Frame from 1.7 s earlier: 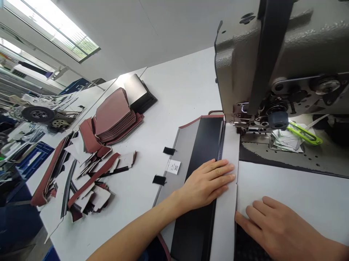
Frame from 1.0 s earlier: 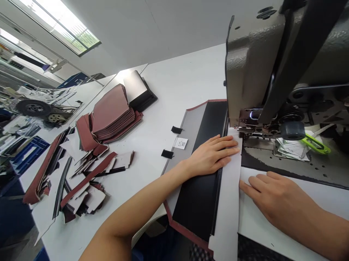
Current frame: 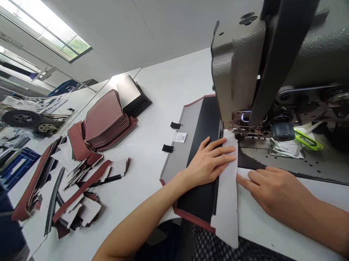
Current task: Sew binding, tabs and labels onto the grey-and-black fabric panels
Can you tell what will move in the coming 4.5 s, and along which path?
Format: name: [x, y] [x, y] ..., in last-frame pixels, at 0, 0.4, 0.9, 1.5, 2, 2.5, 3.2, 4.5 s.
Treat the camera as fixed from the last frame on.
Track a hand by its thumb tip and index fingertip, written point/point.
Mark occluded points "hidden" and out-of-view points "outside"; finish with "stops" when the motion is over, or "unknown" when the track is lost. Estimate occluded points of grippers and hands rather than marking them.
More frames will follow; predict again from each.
maroon-backed grey-and-black panel with tabs and label: [202, 157] [204, 142] [205, 143] [204, 136] [205, 127] [205, 124] [207, 117] [205, 104]
left hand: [226, 162]/[235, 160] [226, 146]/[236, 145] [221, 166]/[232, 168] [232, 168]/[235, 161] [225, 160]/[234, 165] [226, 163]/[234, 163] [230, 161]/[232, 160] [225, 145]/[233, 151]
right hand: [256, 182]/[239, 180] [258, 167]/[240, 162] [260, 202]/[241, 194] [260, 186]/[241, 184] [258, 181]/[241, 179] [256, 176]/[238, 172] [259, 159]/[246, 159] [251, 151]/[239, 146]

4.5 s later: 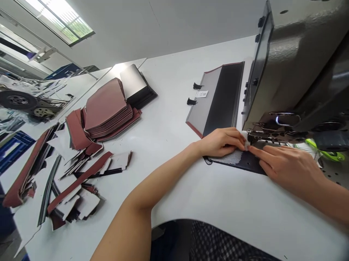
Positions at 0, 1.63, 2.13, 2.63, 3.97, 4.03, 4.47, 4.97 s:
maroon-backed grey-and-black panel with tabs and label: [219, 102] [196, 109] hidden hidden [170, 235] [169, 236] stops
blue-handled thread snips: hidden hidden hidden [286, 216] [255, 179] [255, 180] [255, 183] [259, 184]
left hand: [237, 146]/[245, 154] [207, 144]/[221, 135] unknown

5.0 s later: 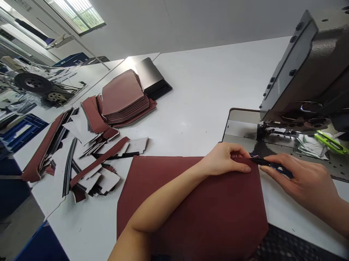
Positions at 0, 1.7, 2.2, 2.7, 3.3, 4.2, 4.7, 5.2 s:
maroon-backed grey-and-black panel with tabs and label: [194, 206] [209, 207] [197, 234] outside outside outside outside outside
blue-handled thread snips: [273, 166] hidden hidden [195, 213] [205, 213] [200, 228] [200, 206] [201, 189]
left hand: [253, 171]/[248, 162] outside [129, 215]/[127, 191] [136, 232]/[163, 192] [142, 244]/[170, 212] [152, 250]/[173, 208] [132, 227]/[134, 204] [158, 236]/[159, 206]

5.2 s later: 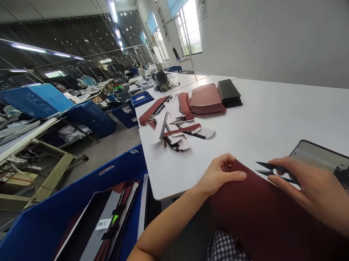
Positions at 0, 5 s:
left hand: [250, 176]/[238, 168] [270, 129]/[272, 131]
right hand: [273, 180]/[271, 169] [307, 180]/[301, 169]

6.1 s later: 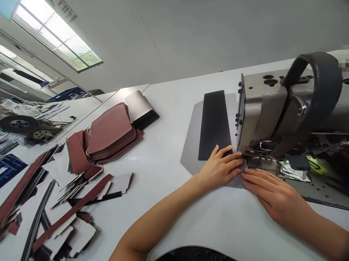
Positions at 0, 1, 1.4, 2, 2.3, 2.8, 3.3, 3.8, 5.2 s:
plain grey fabric panel: [207, 141] [211, 142] [212, 139] stops
black rectangular strip: [215, 125] [218, 124] [224, 132] [222, 136] stops
left hand: [241, 171]/[242, 163] [231, 163]/[226, 147] [225, 176]/[229, 161] [213, 168]/[214, 148] [212, 165]/[212, 148] [212, 165]/[212, 144] [212, 166]/[212, 144] [226, 176]/[233, 169] [235, 180]/[238, 181]
right hand: [259, 189]/[242, 185] [263, 184]/[247, 180] [257, 182]/[244, 176] [246, 176]/[240, 170] [246, 177]/[237, 170] [246, 177]/[237, 169] [247, 177]/[236, 170] [246, 177]/[236, 170] [248, 176]/[251, 183]

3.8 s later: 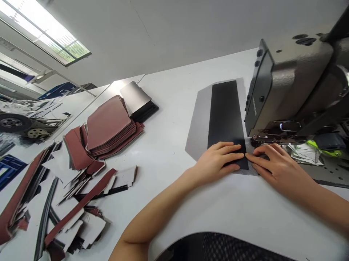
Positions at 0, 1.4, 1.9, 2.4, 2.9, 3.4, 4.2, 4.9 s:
plain grey fabric panel: [219, 126] [222, 126] [222, 126] [221, 123] [222, 109] [222, 110] [194, 149] [201, 192]
black rectangular strip: [226, 123] [229, 124] [229, 123] [228, 120] [228, 107] [228, 108] [196, 142] [198, 174]
left hand: [234, 164]/[242, 156] [244, 167]/[247, 168] [242, 166]/[250, 167] [238, 161]/[251, 163] [244, 143]/[250, 146] [241, 144]/[249, 146] [239, 156]/[247, 151] [253, 180]/[258, 167]
right hand: [255, 164]/[245, 158] [257, 162]/[261, 170] [274, 176]/[256, 170] [271, 170]/[252, 165] [268, 155]/[255, 149] [269, 155]/[256, 150] [275, 168]/[264, 159] [279, 193]/[271, 185]

